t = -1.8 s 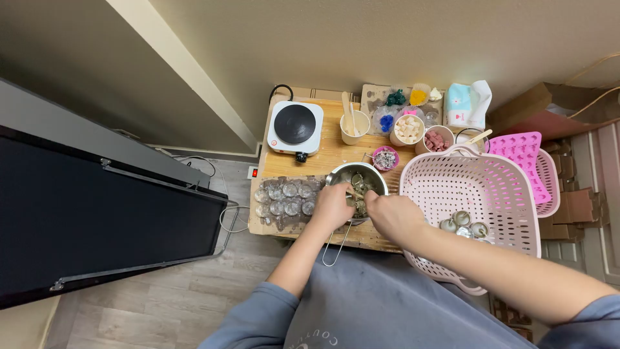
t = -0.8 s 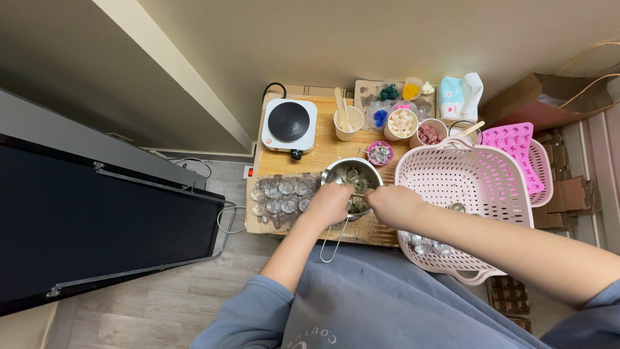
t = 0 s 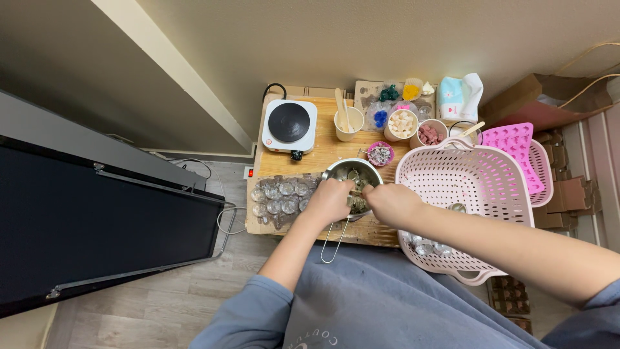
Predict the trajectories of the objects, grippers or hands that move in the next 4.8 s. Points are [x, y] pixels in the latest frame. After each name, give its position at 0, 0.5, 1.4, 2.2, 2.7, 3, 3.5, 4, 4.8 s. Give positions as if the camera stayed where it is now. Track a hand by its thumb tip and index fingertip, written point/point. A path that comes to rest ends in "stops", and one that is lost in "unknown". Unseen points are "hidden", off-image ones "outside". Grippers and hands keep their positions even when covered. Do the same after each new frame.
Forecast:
flat wooden craft stick: [357, 194] [361, 186] [364, 191] [367, 188] [364, 195] [364, 193] [364, 194] [364, 189] [369, 198]
left hand: [344, 202]/[347, 194] [357, 198]/[357, 186] [344, 201]/[355, 185] [361, 199]/[354, 183] [354, 207]/[357, 196] [348, 203]/[352, 195] [349, 204]/[353, 198] [341, 202]/[342, 185] [336, 191]/[345, 185]

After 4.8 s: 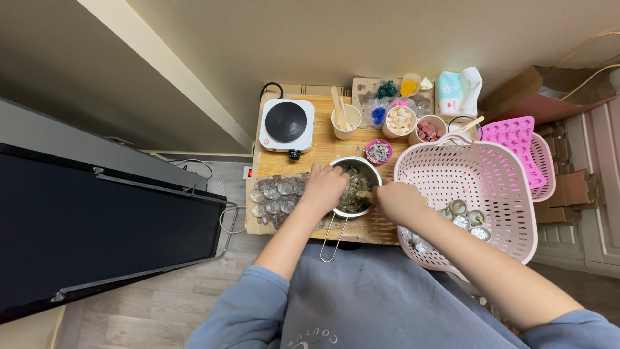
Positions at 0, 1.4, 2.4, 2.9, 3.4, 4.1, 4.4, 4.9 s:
flat wooden craft stick: [366, 195] [355, 177] [358, 180] [371, 177] [365, 188] [360, 200] [361, 204] [355, 215]
left hand: [333, 190]/[341, 183] [351, 202]/[350, 193] [350, 197]/[352, 190] [357, 208]/[351, 184] [359, 205]/[348, 192] [358, 204]/[353, 190] [353, 203]/[350, 191] [339, 204]/[343, 196]
right hand: [373, 200]/[381, 200] [347, 196]/[349, 202] [351, 196]/[354, 198] [358, 193]/[362, 195] [375, 195]/[379, 195] [369, 208]/[375, 205] [367, 210]/[373, 210] [358, 219]/[368, 235]

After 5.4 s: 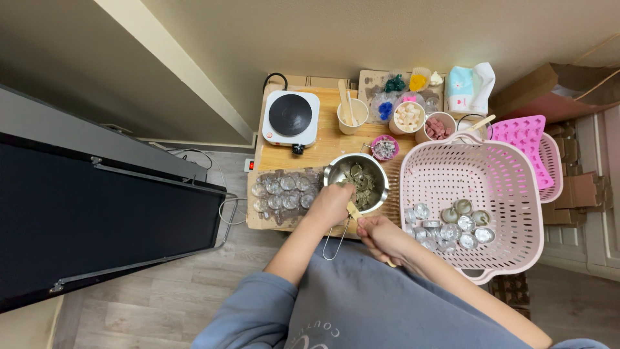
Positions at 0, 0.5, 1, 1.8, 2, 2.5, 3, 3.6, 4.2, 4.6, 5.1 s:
right hand: [359, 218]/[366, 235] [358, 215]/[363, 232] [361, 207]/[368, 226] [369, 221]/[375, 239] [370, 221]/[378, 239] [369, 224]/[374, 239] [365, 225]/[374, 239] [362, 214]/[370, 228] [364, 213]/[375, 228] [363, 220]/[379, 238] [360, 217]/[371, 234]

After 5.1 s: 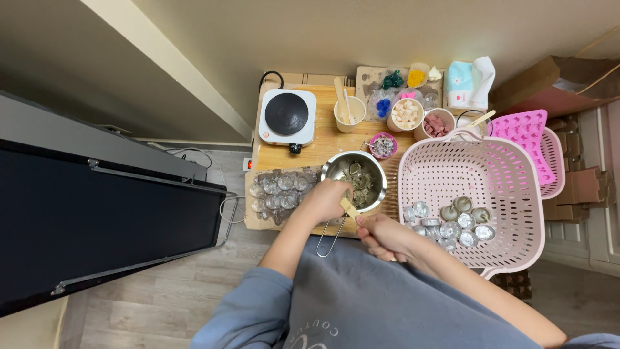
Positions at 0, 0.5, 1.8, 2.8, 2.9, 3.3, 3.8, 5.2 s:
flat wooden craft stick: [354, 213] [355, 214] [358, 193] [364, 183] [363, 186] [356, 199] [356, 199] [371, 179]
tealight tin with gray-green wax: [346, 198] hidden [340, 183] [339, 184] [340, 184] [344, 186] hidden [335, 183]
left hand: [341, 206]/[350, 197] [350, 202]/[350, 192] [336, 196]/[335, 179] [349, 199]/[346, 186] [350, 197]/[347, 179] [345, 195]/[347, 184] [337, 190]/[334, 182] [348, 196]/[340, 180]
right hand: [359, 217]/[370, 234] [356, 212]/[367, 225] [364, 200]/[367, 202] [373, 193]/[376, 198] [373, 193]/[373, 198] [364, 202]/[359, 213] [362, 199]/[353, 209] [385, 188]/[386, 183]

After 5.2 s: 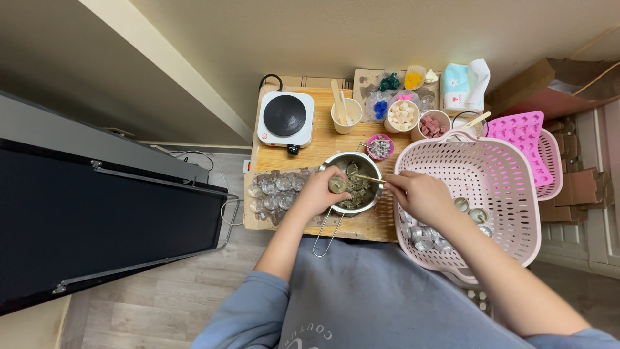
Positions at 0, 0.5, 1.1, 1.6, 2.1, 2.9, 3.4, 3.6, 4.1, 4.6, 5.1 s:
flat wooden craft stick: [373, 179] [363, 184] [361, 196] [357, 200] [355, 205] [363, 185] [374, 176] [364, 188] [368, 184] [378, 186] [367, 192]
left hand: [350, 196]/[342, 181] [350, 204]/[352, 184] [342, 206]/[348, 195] [346, 196]/[349, 188] [341, 195]/[336, 185] [348, 191]/[344, 171] [354, 195]/[349, 172] [354, 195]/[351, 172] [357, 193]/[351, 171] [359, 192]/[350, 174] [357, 193]/[353, 179]
right hand: [387, 188]/[387, 183] [387, 184]/[377, 181] [373, 196]/[371, 199] [365, 203]/[358, 213] [359, 205]/[353, 211] [384, 202]/[374, 183] [388, 187]/[387, 180] [378, 198]/[376, 190] [380, 194]/[372, 195] [390, 194]/[391, 193] [381, 202]/[387, 209]

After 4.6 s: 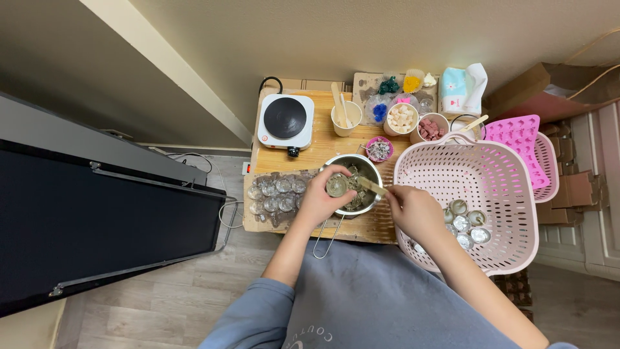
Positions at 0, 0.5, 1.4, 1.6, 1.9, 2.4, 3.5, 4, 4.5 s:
flat wooden craft stick: [375, 188] [364, 194] [354, 219] [352, 220] [354, 217] [355, 212] [365, 205] [360, 199] [359, 204]
tealight tin with gray-green wax: [337, 185] [341, 188] hidden hidden hidden [349, 199] [349, 190] [346, 189] [347, 194]
left hand: [356, 194]/[348, 176] [354, 195]/[350, 181] [339, 205]/[345, 199] [337, 207]/[345, 202] [340, 205]/[347, 201] [349, 209]/[355, 198] [361, 207]/[359, 192] [360, 205]/[357, 183] [343, 175]/[354, 190]
right hand: [387, 196]/[388, 195] [378, 203]/[384, 210] [356, 223]/[364, 235] [355, 225]/[362, 238] [357, 220]/[364, 237] [360, 216]/[367, 234] [367, 203]/[375, 225] [369, 207]/[383, 230] [365, 213]/[371, 232]

